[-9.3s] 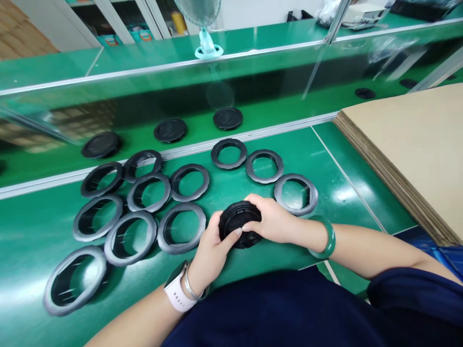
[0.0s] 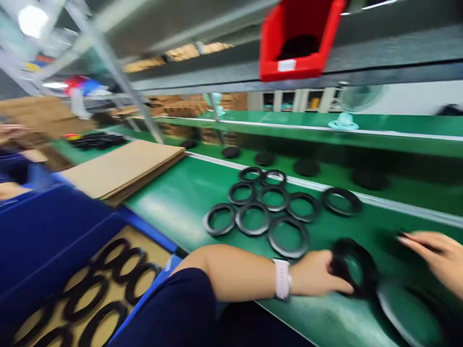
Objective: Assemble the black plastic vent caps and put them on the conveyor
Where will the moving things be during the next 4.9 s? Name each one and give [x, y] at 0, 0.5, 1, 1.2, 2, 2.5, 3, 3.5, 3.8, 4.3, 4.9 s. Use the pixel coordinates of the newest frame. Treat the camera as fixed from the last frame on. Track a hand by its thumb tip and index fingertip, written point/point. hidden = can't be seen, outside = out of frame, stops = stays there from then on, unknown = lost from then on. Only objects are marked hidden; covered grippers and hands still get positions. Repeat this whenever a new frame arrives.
black plastic vent ring: [353, 268] [353, 258] [349, 258] [348, 258] [350, 258] [352, 258] [352, 260] [354, 262] stops
black louvered vent insert: hidden [369, 258] [363, 258] [362, 257] [361, 257] [359, 260] [357, 260] [357, 262] [360, 263] stops
left hand: [366, 296]/[353, 278] [357, 284]/[350, 259] [357, 285]/[345, 254] [355, 285]/[345, 253] [359, 287]/[346, 253] [362, 289]/[347, 256] [359, 288]/[345, 256] [361, 290]/[347, 259] [356, 290]/[346, 261] stops

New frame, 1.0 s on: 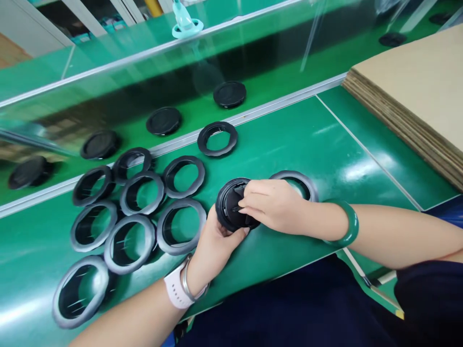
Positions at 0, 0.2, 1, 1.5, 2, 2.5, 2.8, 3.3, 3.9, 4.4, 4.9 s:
left hand: [249, 227]/[234, 203] [248, 227]/[233, 203] [250, 227]/[234, 202] [252, 228]/[235, 205] [251, 227]/[234, 205] [252, 229]/[236, 208] [251, 230]/[237, 210] [251, 229]/[237, 206] [252, 228]/[238, 209] stops
right hand: [242, 207]/[244, 209] [243, 207]/[246, 212] [242, 208]/[251, 214] [243, 208]/[252, 211] [242, 208]/[245, 210] [244, 210]/[246, 210] [247, 212]/[252, 214] [247, 212]/[254, 217] [247, 211]/[250, 212] [247, 212]/[250, 213] [251, 210]/[245, 207]

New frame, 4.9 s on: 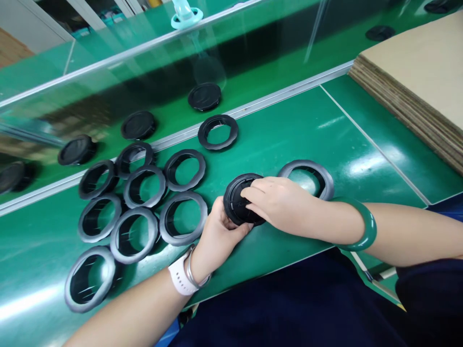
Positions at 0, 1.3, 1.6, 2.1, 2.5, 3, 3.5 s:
black plastic vent ring: [245, 200] [242, 202] [242, 204] [241, 207] [241, 209] [314, 94] [250, 158]
black louvered vent insert: [245, 200] [242, 203] [242, 206] [241, 207] [241, 210] [314, 94] [250, 158]
left hand: [255, 223]/[239, 205] [254, 225]/[233, 194] [257, 229]/[236, 198] [240, 209]/[235, 203] [241, 210]/[235, 203] [246, 223]/[243, 205] [262, 257]/[279, 230]
right hand: [253, 203]/[247, 200] [245, 180]/[248, 180] [244, 186]/[253, 183] [248, 207]/[239, 186] [248, 208]/[242, 190] [303, 100]/[321, 87] [256, 152]/[259, 143]

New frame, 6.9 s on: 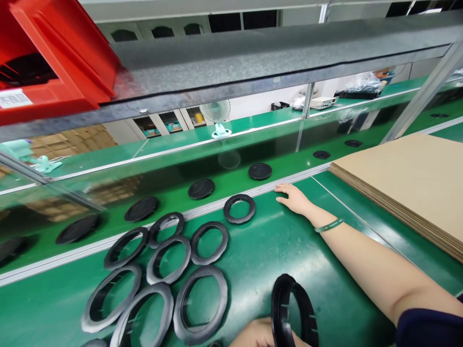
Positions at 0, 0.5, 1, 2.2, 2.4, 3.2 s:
black plastic vent ring: hidden [299, 318] [295, 313] [298, 317] [305, 329] [298, 319]

